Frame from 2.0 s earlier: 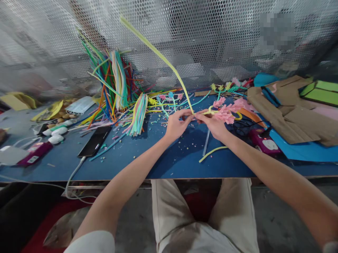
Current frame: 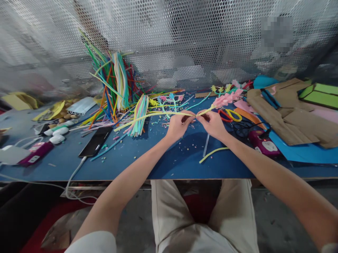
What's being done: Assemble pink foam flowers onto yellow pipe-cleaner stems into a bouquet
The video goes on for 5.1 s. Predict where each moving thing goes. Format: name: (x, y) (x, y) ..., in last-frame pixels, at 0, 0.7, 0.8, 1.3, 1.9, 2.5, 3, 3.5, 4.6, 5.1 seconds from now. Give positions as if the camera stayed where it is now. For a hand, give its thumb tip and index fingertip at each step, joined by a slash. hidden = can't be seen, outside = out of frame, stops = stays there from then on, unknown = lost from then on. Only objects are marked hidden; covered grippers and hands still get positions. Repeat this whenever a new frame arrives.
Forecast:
pink flower sprig with yellow pipe-cleaner stem: (213, 107) (212, 105) (214, 105) (215, 105) (216, 103) (218, 106) (215, 99) (217, 102) stops
left hand: (195, 117)/(195, 118) (196, 118)/(196, 120) (196, 118)/(196, 120) (198, 119)/(198, 118) (200, 118)/(198, 119) (199, 124)/(197, 127) (198, 118)/(196, 121) (198, 119)/(198, 122) (195, 115)/(197, 116) (200, 118)/(199, 122)
right hand: (197, 116)/(196, 118) (197, 118)/(196, 116) (197, 119)/(198, 117) (199, 116)/(199, 117) (199, 115)/(198, 115) (200, 122)/(201, 121) (202, 114)/(198, 116) (200, 113)/(200, 113) (200, 111)/(201, 111) (200, 109)/(202, 108)

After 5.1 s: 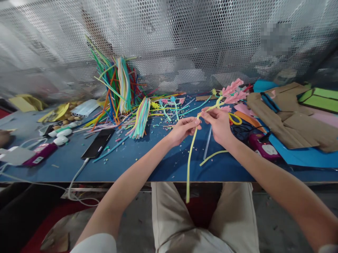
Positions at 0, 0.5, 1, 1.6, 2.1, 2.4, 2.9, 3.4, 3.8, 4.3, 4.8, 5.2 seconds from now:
pink flower sprig with yellow pipe-cleaner stem: (218, 104) (211, 104) (228, 99) (216, 103) (214, 101) (221, 101) (215, 102) (227, 99) (221, 100) (204, 106) (224, 99) (223, 98)
left hand: (200, 121)/(200, 125) (196, 123)/(193, 128) (200, 119)/(205, 125) (192, 119)/(193, 127) (191, 118)/(192, 125) (198, 126)/(200, 129) (191, 116)/(194, 120) (200, 127)/(201, 131) (190, 116)/(192, 123) (194, 124)/(195, 129) (199, 129)/(199, 133) (192, 119)/(193, 126)
right hand: (201, 113)/(202, 112) (197, 121)/(199, 119) (207, 109)/(208, 109) (201, 116)/(202, 117) (201, 117)/(203, 116) (204, 112)/(205, 112) (201, 117)/(202, 115) (209, 107)/(211, 107) (207, 110)/(208, 110) (199, 124)/(200, 124) (208, 109)/(210, 108) (207, 110)/(209, 110)

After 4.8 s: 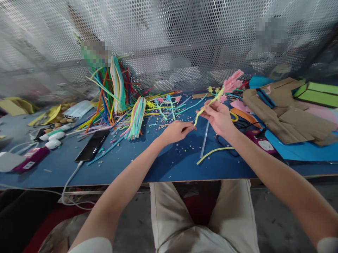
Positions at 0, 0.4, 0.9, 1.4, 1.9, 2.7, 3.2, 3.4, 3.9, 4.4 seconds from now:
pink flower sprig with yellow pipe-cleaner stem: (219, 96) (217, 95) (209, 97) (219, 95) (223, 94) (213, 96) (223, 99) (221, 99) (219, 98) (216, 99)
left hand: (194, 128)/(195, 132) (186, 118)/(188, 125) (189, 120)/(190, 126) (195, 126)/(196, 129) (197, 129)/(198, 133) (195, 124)/(196, 129) (194, 123)/(195, 128) (193, 125)/(196, 128) (187, 117)/(188, 128) (188, 117)/(187, 128)
right hand: (203, 107)/(205, 106) (202, 108)/(204, 107) (199, 112)/(201, 110) (203, 106)/(205, 106) (205, 104)/(207, 105) (200, 108)/(203, 108) (200, 109)/(203, 108) (197, 112)/(202, 109) (196, 116)/(202, 112) (196, 116)/(202, 112)

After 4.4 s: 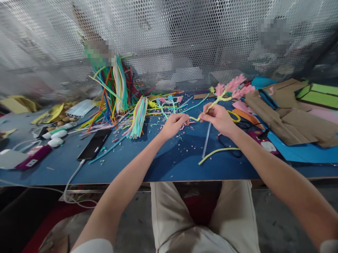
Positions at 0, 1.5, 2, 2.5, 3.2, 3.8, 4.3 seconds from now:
pink flower sprig with yellow pipe-cleaner stem: (220, 99) (234, 105) (223, 97) (223, 97) (226, 96) (229, 96) (220, 101)
left hand: (191, 117)/(189, 128) (202, 126)/(204, 131) (194, 118)/(196, 126) (190, 115)/(191, 125) (195, 121)/(195, 129) stops

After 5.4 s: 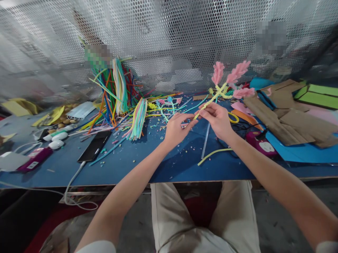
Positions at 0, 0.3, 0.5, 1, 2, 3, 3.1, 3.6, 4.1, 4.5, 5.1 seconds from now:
pink flower sprig with yellow pipe-cleaner stem: (219, 92) (223, 102) (221, 103) (218, 102) (142, 111) (144, 118) (144, 119) (149, 119) (155, 123) (166, 128) (155, 115)
scissors with red and yellow handles: (232, 119) (232, 119) (232, 119) (232, 119) (220, 114) (191, 125) (191, 124) (191, 124) (194, 124) (194, 122) (207, 116)
left hand: (197, 121)/(195, 120) (193, 119)/(192, 119) (193, 118)/(193, 117) (194, 121)/(193, 119) (158, 99)/(161, 101) (163, 100)/(164, 110) (165, 102)/(165, 110) (176, 106)/(174, 114) (180, 111)/(177, 113) (183, 114)/(180, 115) (181, 109)/(181, 118)
right hand: (200, 112)/(200, 110) (205, 107)/(200, 110) (204, 108)/(199, 113) (203, 108)/(200, 112) (225, 116)/(225, 110) (185, 132)/(194, 127) (185, 131)/(195, 126) (185, 128)/(196, 129) (187, 127)/(200, 127) (189, 126)/(199, 126) (206, 119)/(213, 116)

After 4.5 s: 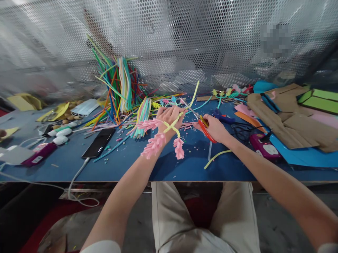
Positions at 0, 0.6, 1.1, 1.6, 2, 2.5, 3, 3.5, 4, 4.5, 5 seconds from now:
pink flower sprig with yellow pipe-cleaner stem: (171, 126) (161, 113) (168, 115) (167, 114) (165, 113) (170, 117) (170, 117) (170, 112) (190, 96) (208, 109) (209, 109)
scissors with red and yellow handles: (201, 122) (212, 116) (214, 123) stops
left hand: (188, 114)/(185, 114) (187, 108)/(186, 117) (198, 116)/(197, 119) (197, 117)/(197, 119) (195, 116)/(194, 119) (196, 115)/(197, 118) (198, 117)/(199, 120) (196, 115)/(196, 118) (196, 115)/(198, 117) (204, 126)/(205, 124) (206, 123)/(208, 124)
right hand: (194, 126)/(204, 126) (210, 120)/(217, 117) (200, 120)/(198, 118) (203, 118)/(200, 119) (201, 116)/(198, 118) (204, 118)/(201, 116) (206, 120)/(201, 119) (203, 120)/(202, 121) (200, 120)/(198, 119) (203, 114)/(202, 113) (204, 114)/(202, 111)

